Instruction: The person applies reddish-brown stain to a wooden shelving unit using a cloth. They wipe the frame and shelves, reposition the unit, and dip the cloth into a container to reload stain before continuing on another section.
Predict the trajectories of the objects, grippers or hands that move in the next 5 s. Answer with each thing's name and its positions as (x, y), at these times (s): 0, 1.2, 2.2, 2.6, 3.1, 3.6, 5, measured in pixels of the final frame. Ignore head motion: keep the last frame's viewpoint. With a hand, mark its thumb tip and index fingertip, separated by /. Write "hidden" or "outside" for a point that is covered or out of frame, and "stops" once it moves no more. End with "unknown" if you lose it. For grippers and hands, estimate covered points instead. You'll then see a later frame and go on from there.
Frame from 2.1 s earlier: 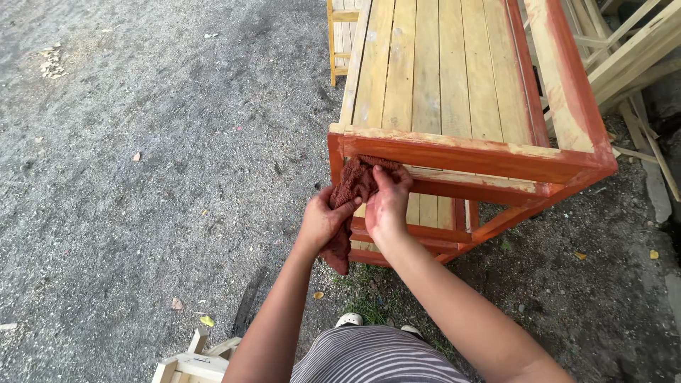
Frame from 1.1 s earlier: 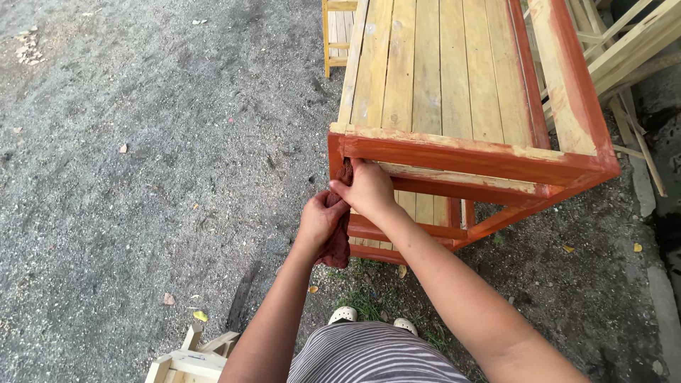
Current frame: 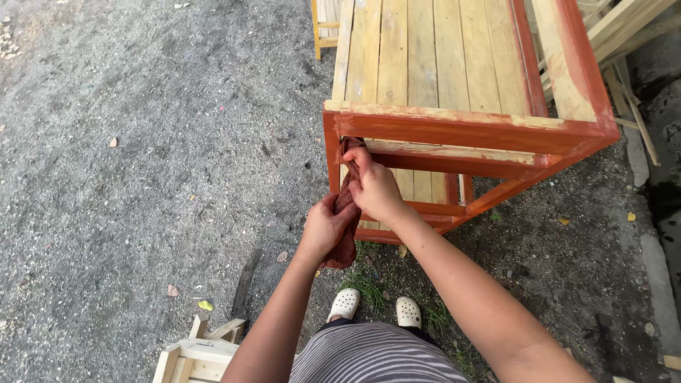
reddish-brown stain cloth: (346, 202) (332, 199) (333, 189) (338, 189) (337, 206) (366, 194) (345, 192)
left hand: (358, 205)/(349, 201) (347, 203)/(336, 203) (343, 190)/(331, 189) (346, 177)/(337, 177) (346, 200)/(344, 203) (379, 198)/(368, 195) (353, 187)/(347, 187)
right hand: (355, 181)/(351, 155) (337, 181)/(352, 134) (355, 157)/(361, 138) (358, 143)/(354, 140) (346, 175)/(348, 147) (395, 161)/(382, 159) (360, 157)/(378, 153)

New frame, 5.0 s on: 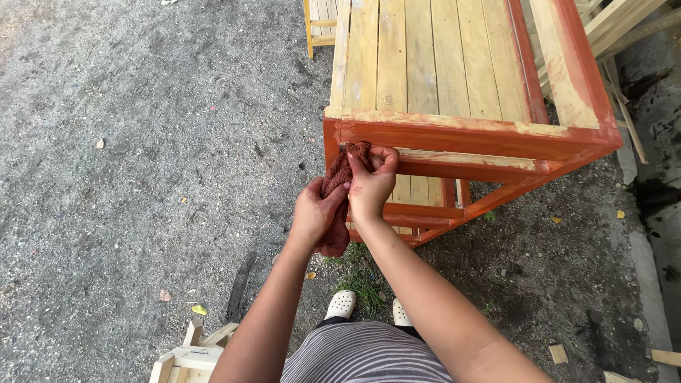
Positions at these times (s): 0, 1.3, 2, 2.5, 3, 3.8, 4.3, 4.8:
reddish-brown stain cloth: (339, 191) (328, 207) (333, 207) (341, 198) (382, 190) (337, 200) (326, 211) (342, 214)
left hand: (347, 187)/(341, 187) (341, 186)/(331, 175) (340, 198)/(332, 188) (350, 199)/(343, 186) (387, 206)/(381, 193) (323, 176)/(313, 160) (300, 191)/(301, 175) (315, 169)/(312, 155)
right hand: (353, 156)/(372, 152) (336, 157)/(341, 149) (342, 166)/(348, 146) (359, 171)/(354, 147) (402, 166)/(391, 151) (360, 197)/(352, 158) (342, 259)/(330, 226) (355, 244)/(353, 224)

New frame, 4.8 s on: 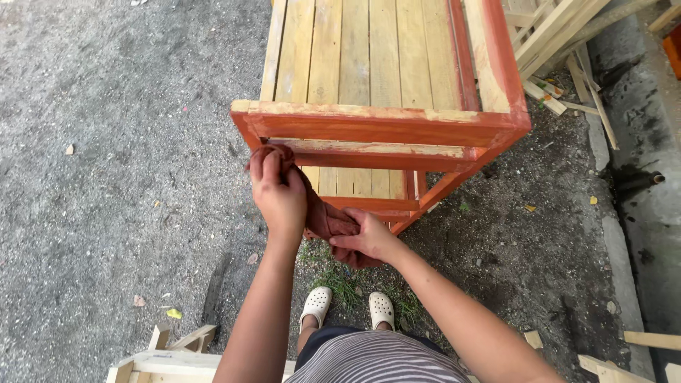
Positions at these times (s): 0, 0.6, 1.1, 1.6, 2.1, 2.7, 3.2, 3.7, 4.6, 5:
reddish-brown stain cloth: (317, 213) (347, 226) (391, 209) (326, 184) (427, 189) (385, 192) (344, 188) (444, 191) (456, 188) (386, 187)
left hand: (287, 168)/(282, 154) (331, 169)/(327, 147) (365, 173)/(370, 139) (294, 147)/(291, 114) (412, 160)/(425, 133) (365, 163)/(382, 137) (320, 155)/(330, 126) (447, 164)/(462, 145) (447, 174)/(456, 147) (372, 176)/(386, 137)
right hand: (333, 242)/(331, 222) (349, 241)/(342, 224) (395, 219)/(393, 203) (351, 203)/(350, 171) (439, 201)/(447, 180) (399, 204)/(405, 180) (370, 202)/(370, 180) (444, 200)/(448, 185) (452, 192)/(452, 184) (391, 194)/(392, 182)

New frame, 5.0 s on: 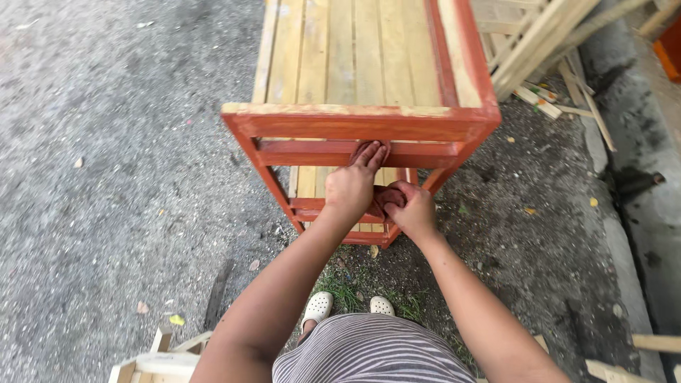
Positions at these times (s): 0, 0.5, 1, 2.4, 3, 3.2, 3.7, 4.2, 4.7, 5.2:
reddish-brown stain cloth: (383, 196) (311, 195) (378, 195) (293, 221) (247, 182) (282, 189) (344, 182) (252, 198) (183, 142) (323, 145)
left hand: (369, 185)/(382, 147) (278, 169)/(283, 138) (363, 179)/(370, 144) (277, 211)/(278, 201) (233, 166)/(212, 168) (281, 170)/(252, 176) (355, 173)/(332, 168) (216, 206)/(215, 196) (178, 124)/(136, 136) (348, 149)/(329, 128)
right hand: (389, 202)/(389, 190) (330, 200)/(327, 181) (377, 203)/(376, 193) (343, 205)/(337, 202) (374, 206)/(367, 205) (386, 205)/(379, 203) (416, 198)/(408, 195) (380, 203)/(373, 201) (369, 200)/(361, 199) (424, 182)/(418, 176)

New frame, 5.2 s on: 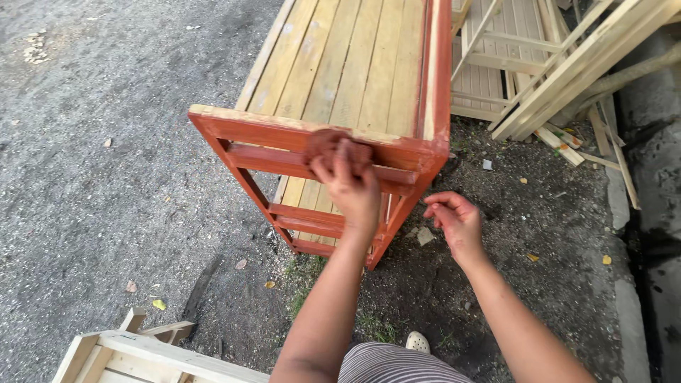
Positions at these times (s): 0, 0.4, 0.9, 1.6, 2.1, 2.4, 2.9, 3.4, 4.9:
reddish-brown stain cloth: (336, 154) (416, 176) (204, 128) (413, 177) (396, 103) (384, 117) (214, 83) (322, 94) (222, 200)
left hand: (361, 162)/(344, 140) (436, 200)/(437, 174) (206, 136)/(206, 138) (429, 190)/(428, 174) (420, 125)/(421, 102) (411, 123)/(405, 113) (229, 78)/(227, 78) (335, 104)/(338, 92) (218, 181)/(207, 176)
right hand: (434, 206)/(429, 200) (462, 190)/(465, 182) (456, 187)/(461, 179) (488, 190)/(493, 184) (485, 173)/(492, 168) (473, 164)/(479, 158) (471, 156)/(479, 152) (510, 167)/(518, 163) (446, 177)/(451, 172)

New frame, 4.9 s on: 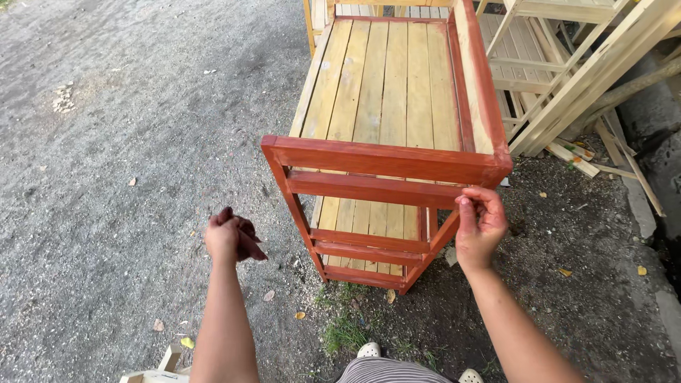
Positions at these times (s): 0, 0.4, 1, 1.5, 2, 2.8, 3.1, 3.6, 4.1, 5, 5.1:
reddish-brown stain cloth: (240, 234) (230, 165) (325, 130) (464, 147) (286, 126) (238, 234) (271, 231) (263, 222) (292, 211) (399, 235) (388, 242)
left hand: (237, 216)/(226, 211) (220, 148)/(213, 144) (343, 141)/(337, 127) (500, 158)/(493, 147) (304, 129)/(301, 123) (223, 219)/(229, 215) (256, 227)/(258, 217) (255, 218)/(237, 210) (293, 201)/(285, 192) (402, 234)/(394, 219) (395, 241)/(387, 224)
right hand: (464, 198)/(468, 193) (431, 195)/(433, 190) (469, 201)/(471, 197) (510, 207)/(513, 201) (471, 199)/(474, 195) (482, 208)/(482, 206) (474, 205)/(475, 202) (450, 204)/(451, 202) (459, 211)/(460, 209) (467, 216)/(469, 214) (464, 215)/(465, 213)

